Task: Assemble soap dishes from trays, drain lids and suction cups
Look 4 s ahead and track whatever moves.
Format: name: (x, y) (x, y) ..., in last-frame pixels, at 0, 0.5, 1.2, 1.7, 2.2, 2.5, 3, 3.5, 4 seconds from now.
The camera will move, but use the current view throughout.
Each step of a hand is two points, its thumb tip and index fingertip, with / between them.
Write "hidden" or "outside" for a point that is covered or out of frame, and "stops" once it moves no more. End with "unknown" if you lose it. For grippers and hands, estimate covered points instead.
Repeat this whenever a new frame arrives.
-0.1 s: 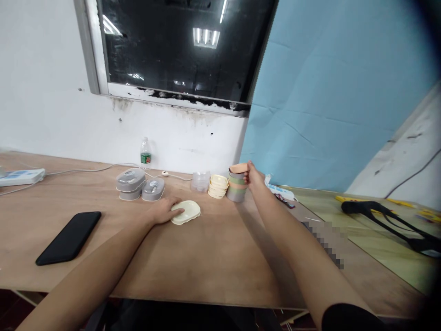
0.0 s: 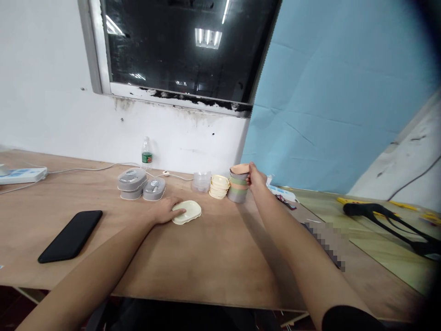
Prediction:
cream drain lid: (187, 212) (187, 209) (216, 180) (222, 180) stops
grey soap dish tray: (154, 191) (154, 191) (154, 191) (158, 189) (177, 200) (176, 200) (184, 206) (184, 208) (184, 214)
clear plastic soap dish cover: (154, 186) (154, 186) (154, 186) (158, 184) (176, 195) (176, 195) (184, 200) (185, 198) (188, 197)
left hand: (185, 210)/(185, 204) (186, 221)/(185, 199) (178, 195)/(173, 184) (170, 198)/(160, 186) (182, 204)/(179, 193) (182, 208)/(176, 190) (186, 207)/(186, 194) (187, 206)/(188, 194) (187, 204)/(187, 190)
right hand: (250, 162)/(251, 171) (220, 195)/(219, 195) (225, 188)/(225, 194) (227, 186)/(224, 192) (218, 194)/(221, 183) (217, 196)/(221, 182) (197, 216)/(197, 198) stops

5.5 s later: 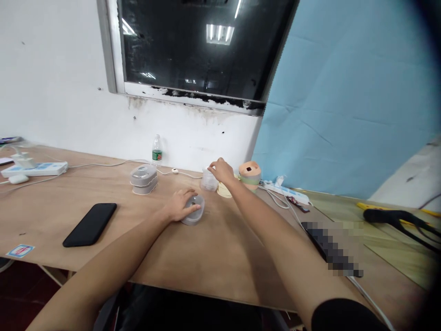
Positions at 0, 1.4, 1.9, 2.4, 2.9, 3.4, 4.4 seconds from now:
grey soap dish tray: (194, 210) (202, 185) (232, 171) (229, 173) (231, 173) (230, 167) (251, 211)
cream drain lid: (190, 219) (190, 219) (192, 207) stops
right hand: (208, 167)/(210, 168) (211, 194)/(210, 187) (243, 171)/(236, 178) (237, 173)/(234, 183) (233, 179)/(232, 182) (230, 174)/(228, 173) (259, 225)/(258, 225)

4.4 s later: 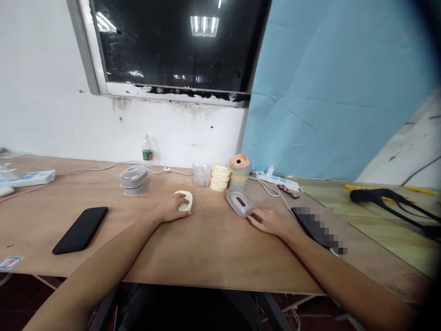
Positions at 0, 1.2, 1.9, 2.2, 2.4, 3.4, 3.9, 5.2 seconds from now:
cream drain lid: (184, 201) (185, 178) (218, 167) stops
grey soap dish tray: (134, 177) (134, 177) (136, 176) (138, 175) (137, 173) (185, 196) (186, 201) (188, 205)
clear plastic soap dish cover: (134, 172) (134, 172) (136, 171) (137, 170) (136, 168) (185, 190) (199, 187) (185, 189)
left hand: (191, 214)/(190, 203) (187, 196)/(181, 174) (149, 177)/(133, 170) (144, 178)/(127, 171) (143, 175)/(125, 169) (184, 201)/(180, 180) (182, 200)/(181, 181) (180, 199)/(182, 197)
right hand: (250, 215)/(250, 215) (193, 193)/(191, 192) (227, 173)/(222, 172) (226, 174)/(222, 169) (226, 174)/(221, 170) (192, 205)/(190, 187) (205, 184)/(201, 187) (195, 205)/(187, 196)

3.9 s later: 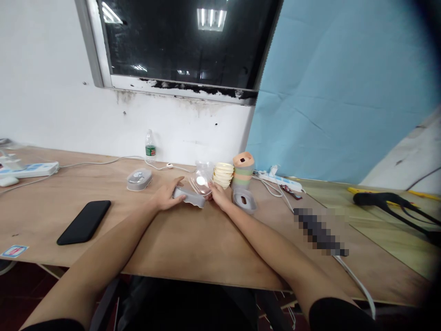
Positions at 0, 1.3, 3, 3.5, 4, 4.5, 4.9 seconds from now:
clear plastic soap dish cover: (201, 185) (188, 186) hidden hidden (181, 185) stops
left hand: (184, 197)/(184, 177) (183, 195)/(185, 194) (188, 202)/(187, 197) (187, 201)/(187, 198) (188, 202)/(187, 198) (188, 202)/(188, 197) (189, 203)/(190, 187)
right hand: (208, 182)/(204, 185) (197, 202)/(189, 193) unknown

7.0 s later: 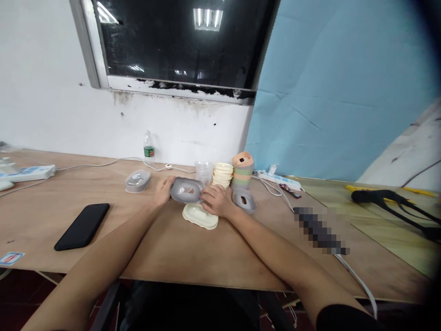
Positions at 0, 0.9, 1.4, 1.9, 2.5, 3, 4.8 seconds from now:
grey soap dish tray: (187, 190) (240, 198) (245, 197) stops
cream drain lid: (200, 216) (200, 215) (202, 216) (205, 203) (200, 195) stops
left hand: (173, 176)/(180, 181) (196, 223)/(200, 200) (197, 228)/(202, 202) (184, 195)/(180, 190) (160, 180)/(148, 170) (155, 182)/(144, 174) unknown
right hand: (202, 204)/(199, 200) (236, 198)/(238, 196) (216, 212)/(215, 200) (205, 216)/(207, 201) (200, 207)/(202, 195) (201, 206)/(203, 199) (201, 205)/(203, 200)

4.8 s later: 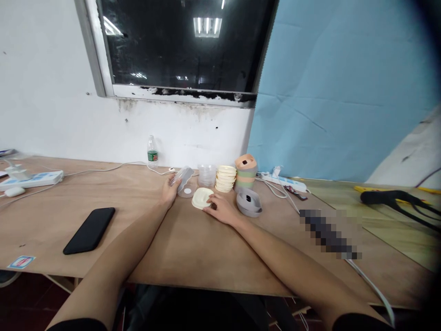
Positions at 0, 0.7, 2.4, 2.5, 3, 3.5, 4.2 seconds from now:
grey soap dish tray: hidden (205, 197) (218, 183) (217, 183) (216, 184) (214, 187) (203, 197)
clear plastic soap dish cover: hidden (204, 192) hidden (182, 185) (186, 188) (187, 186) hidden
right hand: (205, 208)/(206, 203) (212, 202)/(216, 181) (222, 191)/(235, 176) (221, 191)/(234, 177) (219, 192)/(232, 177) (216, 195)/(229, 178) (207, 211)/(220, 181)

